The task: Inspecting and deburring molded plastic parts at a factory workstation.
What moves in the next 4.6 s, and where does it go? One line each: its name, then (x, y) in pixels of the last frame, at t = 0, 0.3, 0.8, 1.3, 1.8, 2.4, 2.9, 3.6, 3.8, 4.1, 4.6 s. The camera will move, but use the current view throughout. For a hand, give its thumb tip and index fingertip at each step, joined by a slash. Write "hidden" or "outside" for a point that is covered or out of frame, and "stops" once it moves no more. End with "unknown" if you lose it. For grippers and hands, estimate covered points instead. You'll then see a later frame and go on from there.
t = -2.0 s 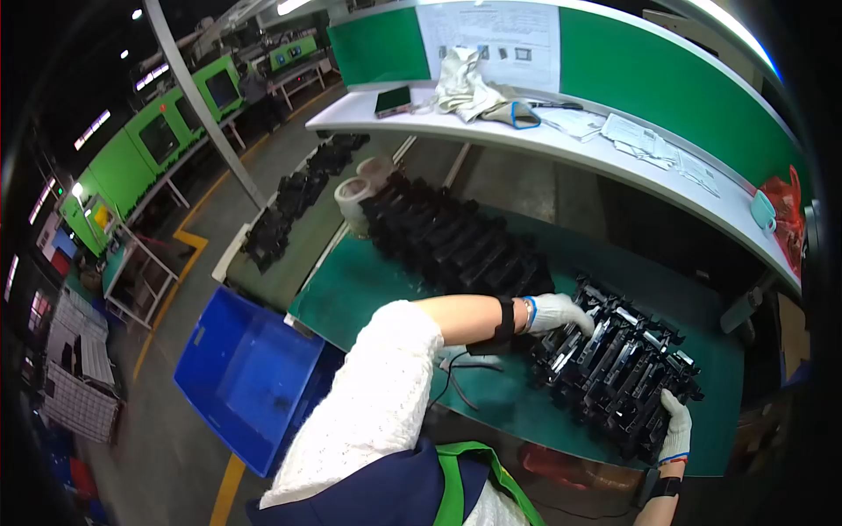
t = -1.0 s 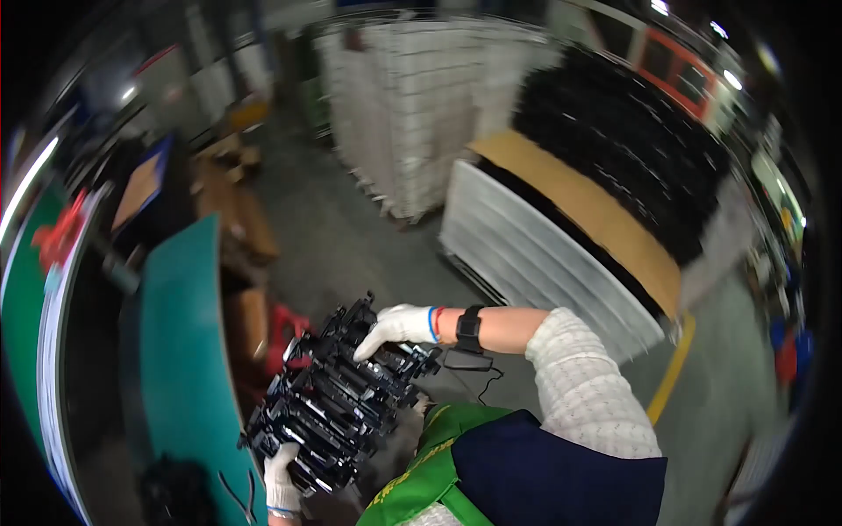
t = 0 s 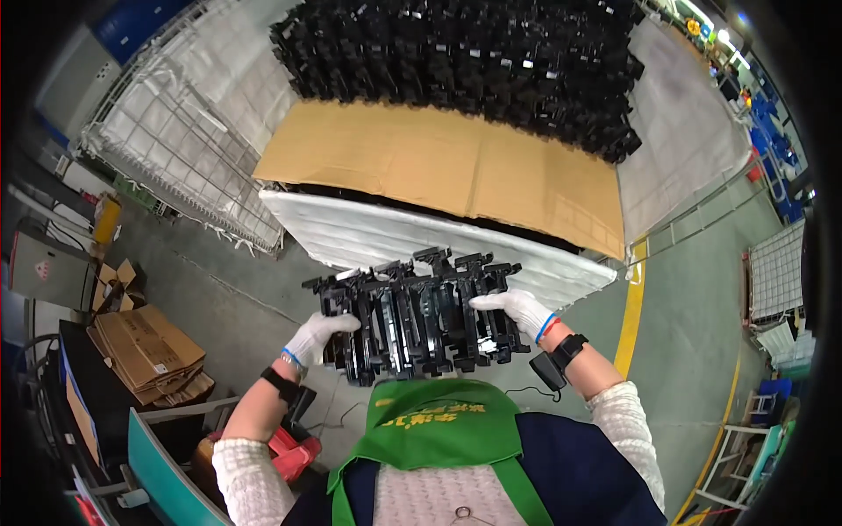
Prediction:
stack of black plastic parts: (414, 320) (412, 287) (411, 265) (416, 256) (410, 261) (386, 146) outside outside outside outside outside
left hand: (355, 323)/(362, 313) (361, 274)/(369, 273) (364, 245)/(377, 246) (368, 242)/(375, 243) (366, 245)/(367, 252) (326, 141)/(337, 142) outside outside outside outside outside
right hand: (472, 304)/(472, 301) (464, 288)/(465, 291) (461, 266)/(460, 278) (465, 250)/(462, 259) (457, 263)/(457, 271) (463, 135)/(463, 144) outside outside outside outside outside

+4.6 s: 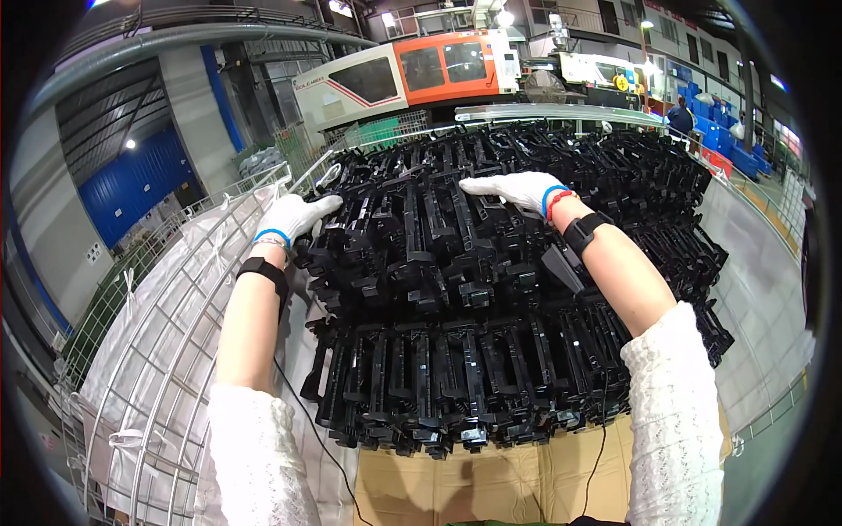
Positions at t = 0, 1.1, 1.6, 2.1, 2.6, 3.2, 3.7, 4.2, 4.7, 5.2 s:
stack of black plastic parts: (421, 239) (421, 231) (429, 235) (440, 219) (431, 230) (470, 264) (470, 264) hidden hidden hidden
left hand: (337, 205)/(310, 216) (452, 289)/(492, 264) (460, 298)/(499, 273) (454, 274)/(492, 247) (457, 295)/(497, 268) (462, 291)/(480, 239) (561, 445)/(574, 365) outside (684, 504)/(681, 504) outside
right hand: (462, 189)/(486, 188) (487, 167)/(495, 182) (519, 175)/(496, 193) (504, 228)/(503, 214) (504, 258)/(518, 224) (534, 271)/(556, 214) (532, 406)/(534, 347) (621, 450)/(600, 454) (683, 497)/(662, 510) unknown

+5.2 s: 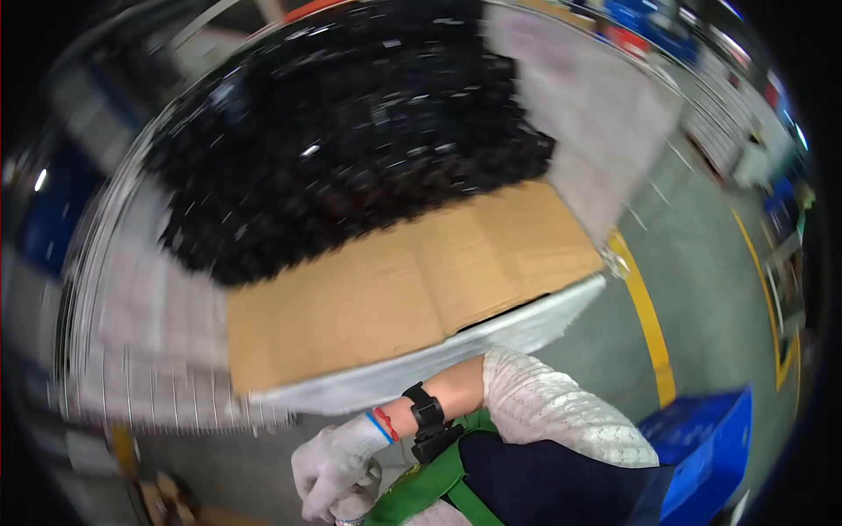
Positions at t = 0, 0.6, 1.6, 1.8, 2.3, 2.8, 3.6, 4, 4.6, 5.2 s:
black molded plastic frame: (678, 383) (678, 383) (678, 383) (678, 383) (678, 383) (678, 383) (650, 412) (700, 424) outside outside
black molded plastic frame: hidden hidden hidden hidden (738, 481) (698, 430) (658, 436) (720, 409) hidden hidden
left hand: (402, 412)/(404, 405) (479, 461)/(484, 449) (650, 507)/(648, 505) (706, 476)/(704, 475) (728, 472)/(729, 463) (680, 421)/(680, 409) (644, 426)/(644, 415) (700, 412)/(700, 406) outside outside
right hand: (311, 511)/(337, 513) (479, 494)/(471, 492) outside outside outside outside outside outside outside outside

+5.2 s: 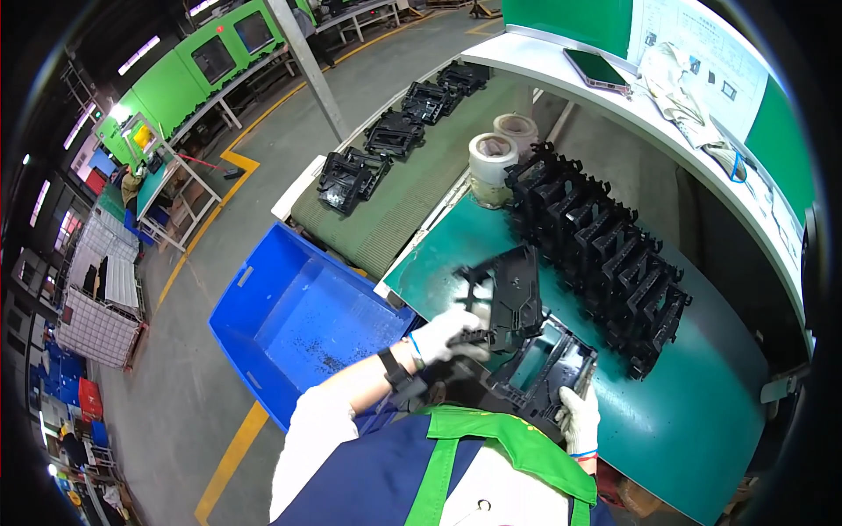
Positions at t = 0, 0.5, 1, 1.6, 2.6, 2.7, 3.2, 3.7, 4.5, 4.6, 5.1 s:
metal cutting pliers: (587, 381) (590, 382) (589, 391) (582, 380) (590, 324) (588, 324) (603, 372) (577, 383) (530, 375) (527, 372) (551, 442)
black molded plastic frame: (542, 373) (553, 356) (553, 354) (553, 356) (546, 319) (549, 322) (557, 336) (549, 347) (558, 341) (554, 340) (571, 384)
black molded plastic frame: (500, 300) (475, 285) (471, 275) (479, 272) (479, 272) (479, 272) (479, 272) (479, 272) (479, 272) (479, 272) (479, 305)
left hand: (476, 345)/(491, 326) (446, 281)/(449, 269) (457, 254)/(463, 231) (534, 338)/(531, 331) (543, 332)/(548, 311) (545, 337)/(547, 311) (553, 368)/(561, 329) (546, 388)/(568, 353) (529, 327)/(536, 308) (495, 291)/(500, 272) (471, 294)/(494, 261)
right hand: (559, 390)/(574, 365) (566, 383)/(583, 371) (573, 393)/(587, 381) (587, 398)/(595, 378) (584, 348)/(602, 331) (583, 345)/(601, 329) (581, 378)/(594, 376) (567, 383)/(558, 384) (525, 391)/(536, 364) (526, 389)/(532, 361) (542, 449)/(555, 422)

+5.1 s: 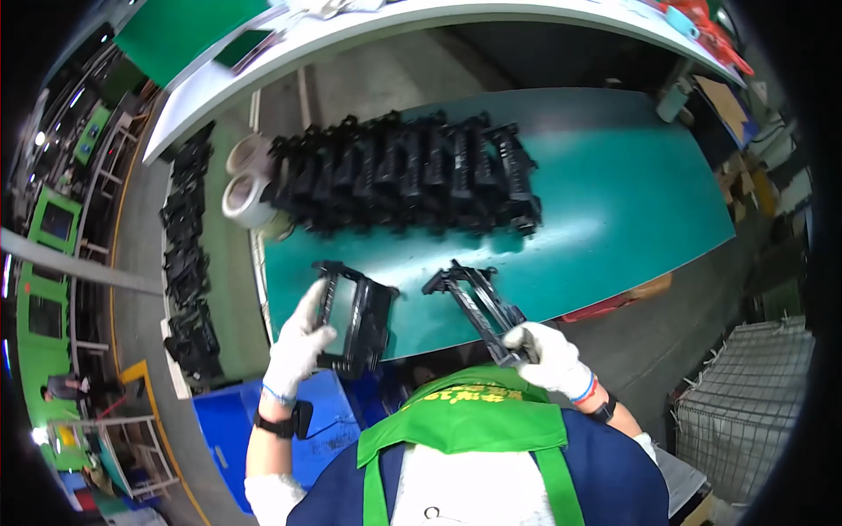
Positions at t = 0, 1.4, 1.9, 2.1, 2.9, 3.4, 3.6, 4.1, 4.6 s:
metal cutting pliers: (522, 352) (597, 195) (602, 205) (570, 217) (405, 277) (445, 287) (461, 291) (496, 299) (469, 302)
black molded plastic frame: (479, 309) (553, 183) stops
black molded plastic frame: (353, 320) (521, 177) stops
black molded plastic frame: hidden (186, 341) (190, 339) (189, 343) (313, 350) (445, 305) (431, 301) stops
black molded plastic frame: hidden (191, 375) (180, 374) (170, 371) (263, 345) (337, 336) (315, 308) stops
left hand: (332, 326)/(323, 280) (231, 342)/(219, 342) (214, 358)/(205, 353) (203, 343)/(196, 338) (278, 287)/(302, 295) (370, 287)/(365, 278) (338, 284)/(333, 276) (406, 306)/(390, 284) (400, 298)/(391, 281)
right hand: (522, 362)/(506, 336) (584, 218)/(591, 185) (586, 214)/(608, 188) (560, 220)/(590, 197) (405, 308)/(389, 266) (481, 269)/(481, 234) (479, 274)/(478, 246) (506, 313)/(505, 292) (485, 307)/(488, 289)

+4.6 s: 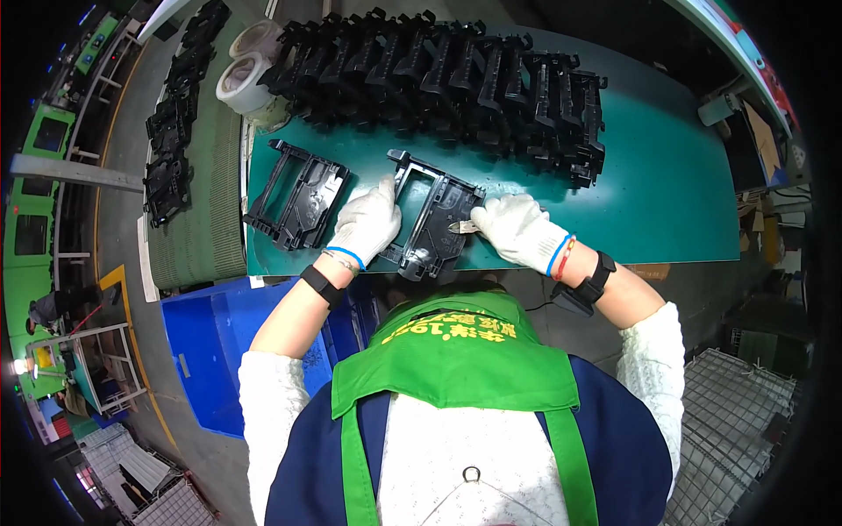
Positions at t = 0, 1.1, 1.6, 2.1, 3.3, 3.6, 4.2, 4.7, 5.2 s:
metal cutting pliers: (466, 226) (492, 182) (503, 186) (491, 190) (462, 255) (512, 263) (673, 295) (634, 209) (567, 214)
black molded plastic frame: (432, 217) (429, 230) (390, 178) (397, 176) (468, 207) (488, 211) (666, 241) (627, 162) (613, 149)
black molded plastic frame: (297, 196) (297, 196) (297, 196) (297, 196) (302, 195) (298, 195) (616, 223) (592, 136) (577, 132)
left hand: (392, 207)/(385, 187) (406, 201)/(439, 176) (367, 196)/(351, 165) (376, 202)/(363, 172) (305, 180)/(295, 154) (282, 199)/(273, 156) (614, 218)/(629, 182) (616, 123)/(609, 105) (486, 181)/(476, 153)
right hand: (482, 236)/(489, 217) (512, 194)/(499, 170) (500, 201)/(499, 169) (488, 203)/(495, 166) (469, 268)/(453, 240) (505, 274)/(496, 243) (647, 286)/(660, 271) (617, 208)/(627, 190) (636, 212)/(648, 191)

